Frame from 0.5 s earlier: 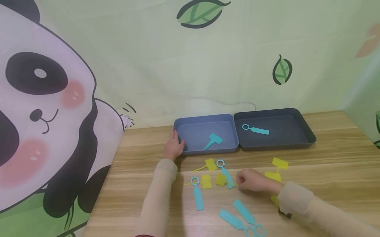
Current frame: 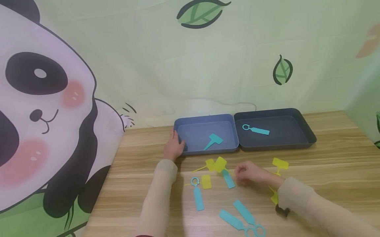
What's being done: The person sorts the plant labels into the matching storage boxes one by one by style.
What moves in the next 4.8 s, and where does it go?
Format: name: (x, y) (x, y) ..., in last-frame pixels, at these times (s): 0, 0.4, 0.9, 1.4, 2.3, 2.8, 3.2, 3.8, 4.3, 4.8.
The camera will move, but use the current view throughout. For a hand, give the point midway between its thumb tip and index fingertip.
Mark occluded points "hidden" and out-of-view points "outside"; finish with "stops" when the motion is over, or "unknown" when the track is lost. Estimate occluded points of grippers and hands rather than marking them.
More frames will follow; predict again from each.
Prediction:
yellow T-shaped plant label: (222, 166) (218, 163) (213, 154) (211, 141) (209, 133) (206, 138) (206, 142) stops
right hand: (231, 173) (229, 166) (224, 155) (221, 146) (219, 135) (217, 135) (216, 136) (215, 138) (217, 133) (216, 134)

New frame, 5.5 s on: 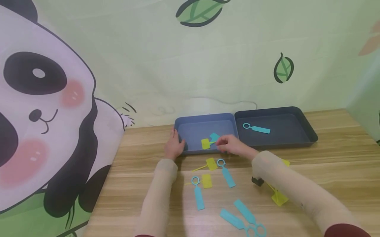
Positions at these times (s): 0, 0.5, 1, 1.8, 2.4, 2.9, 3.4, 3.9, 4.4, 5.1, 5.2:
teal ring-top plant label: (227, 175) (227, 175) (227, 176) (227, 178) (228, 183) (223, 184) (219, 174) (219, 159) (226, 145) (240, 134) (242, 134)
right hand: (213, 145) (214, 156) (215, 161) (214, 161) (214, 164) (213, 163) (214, 154) (220, 142) (230, 132) (245, 128) (247, 128)

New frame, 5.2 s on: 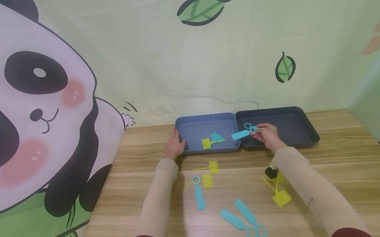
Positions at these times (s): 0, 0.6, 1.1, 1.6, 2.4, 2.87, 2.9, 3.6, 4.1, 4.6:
teal ring-top plant label: (243, 134) (252, 131) (254, 133) stops
right hand: (248, 128) (258, 126) (261, 128) (260, 128) (261, 127) (261, 125) (261, 125) (248, 126) (239, 137) (234, 155)

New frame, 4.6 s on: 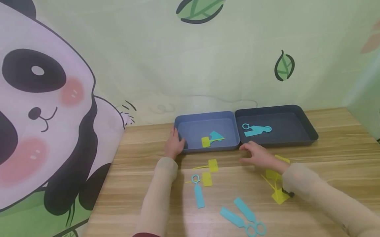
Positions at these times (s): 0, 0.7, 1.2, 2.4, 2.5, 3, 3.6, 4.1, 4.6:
teal ring-top plant label: (247, 212) (247, 212) (247, 212) (244, 206) (244, 204) (246, 192) (251, 195) (250, 195) (247, 192)
teal ring-top plant label: (235, 219) (235, 219) (235, 219) (235, 213) (236, 210) (237, 198) (234, 198) stops
right hand: (233, 153) (233, 173) (235, 190) (237, 202) (237, 198) (238, 189) (246, 194) (247, 196) (249, 191)

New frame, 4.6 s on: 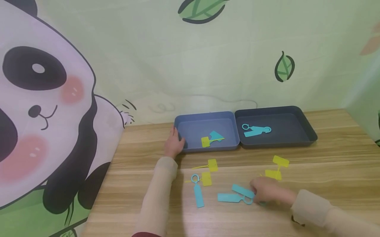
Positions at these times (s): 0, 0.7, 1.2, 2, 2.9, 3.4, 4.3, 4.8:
teal ring-top plant label: (246, 192) (245, 177) (244, 162) (251, 128) (261, 124) (257, 127) (256, 131) (256, 132)
right hand: (249, 191) (245, 179) (242, 165) (247, 136) (259, 131) (257, 132) (256, 133) (254, 130)

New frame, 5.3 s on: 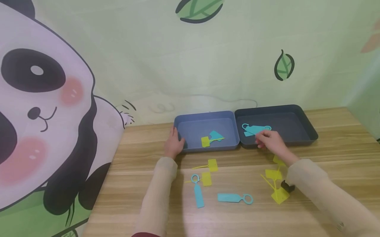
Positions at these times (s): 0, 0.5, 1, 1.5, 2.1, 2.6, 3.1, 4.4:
teal ring-top plant label: (233, 197) (233, 197) (233, 197) (233, 197) (233, 197) (233, 197) (233, 197) (236, 189)
right hand: (248, 135) (242, 156) (239, 171) (239, 183) (235, 189) (235, 190) (237, 189) (239, 187)

